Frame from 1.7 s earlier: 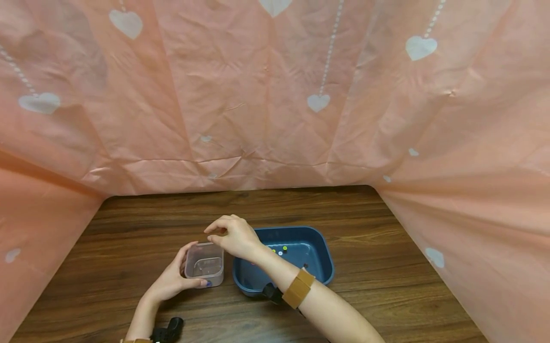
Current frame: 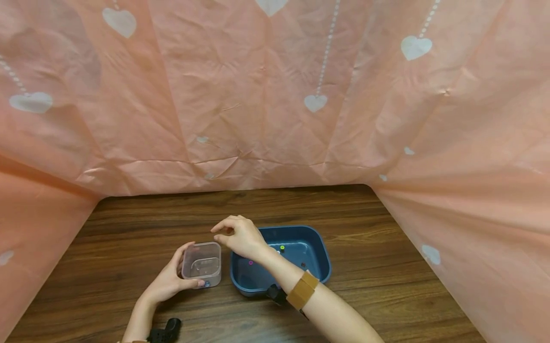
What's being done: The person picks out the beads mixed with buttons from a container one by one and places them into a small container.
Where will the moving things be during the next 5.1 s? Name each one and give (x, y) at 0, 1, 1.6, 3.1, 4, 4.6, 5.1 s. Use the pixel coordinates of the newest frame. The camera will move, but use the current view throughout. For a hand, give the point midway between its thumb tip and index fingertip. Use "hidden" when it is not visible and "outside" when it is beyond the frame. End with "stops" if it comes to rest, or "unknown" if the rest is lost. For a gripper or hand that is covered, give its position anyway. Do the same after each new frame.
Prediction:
right hand: (218, 235) (226, 234) (231, 234) (246, 234) (254, 235) (259, 237) (261, 242)

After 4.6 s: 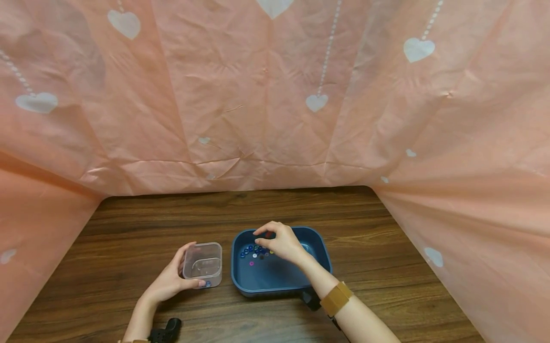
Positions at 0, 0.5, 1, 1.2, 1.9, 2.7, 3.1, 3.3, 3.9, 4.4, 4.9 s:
right hand: (260, 238) (262, 243) (263, 246) (264, 248) (265, 251) (261, 254) stops

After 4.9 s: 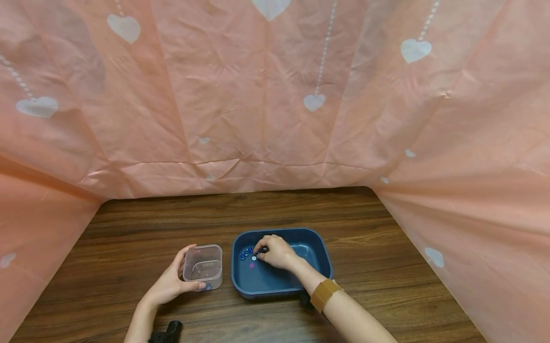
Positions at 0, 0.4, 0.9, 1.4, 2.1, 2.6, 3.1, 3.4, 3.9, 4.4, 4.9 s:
blue bead: (255, 253) (256, 250) (256, 249) (256, 247) (256, 244) (255, 241) (254, 238) (252, 238) (247, 237) (238, 239) (231, 241)
right hand: (261, 255) (261, 252) (261, 250) (261, 248) (261, 245) (260, 241) (259, 240) (258, 239) (253, 238) (244, 240) (237, 243)

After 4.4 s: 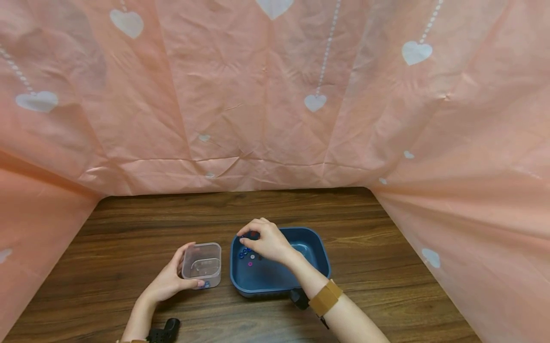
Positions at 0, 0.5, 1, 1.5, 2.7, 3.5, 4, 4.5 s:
blue bead: (238, 237) (230, 239) (224, 240) (215, 241) (199, 246) (195, 246) (195, 246) (195, 253)
right hand: (244, 239) (237, 241) (230, 243) (225, 243) (210, 248) (205, 249) (205, 249) (208, 246)

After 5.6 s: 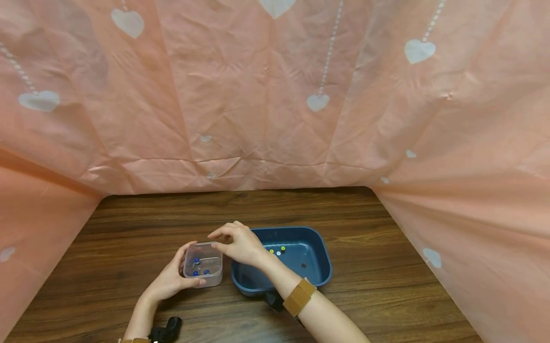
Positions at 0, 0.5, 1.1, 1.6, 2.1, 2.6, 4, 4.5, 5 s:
right hand: (216, 242) (221, 240) (228, 238) (233, 237) (237, 236) (243, 235) (257, 237) (260, 238) (262, 240)

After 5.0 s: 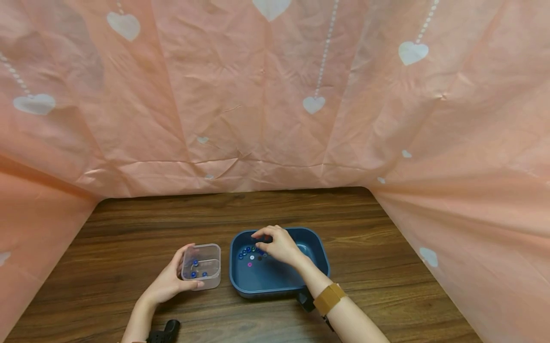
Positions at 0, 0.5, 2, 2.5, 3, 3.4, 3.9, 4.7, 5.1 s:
right hand: (259, 241) (260, 242) (260, 249) (260, 249) (262, 252) (261, 254) (263, 252) (263, 245) (263, 244)

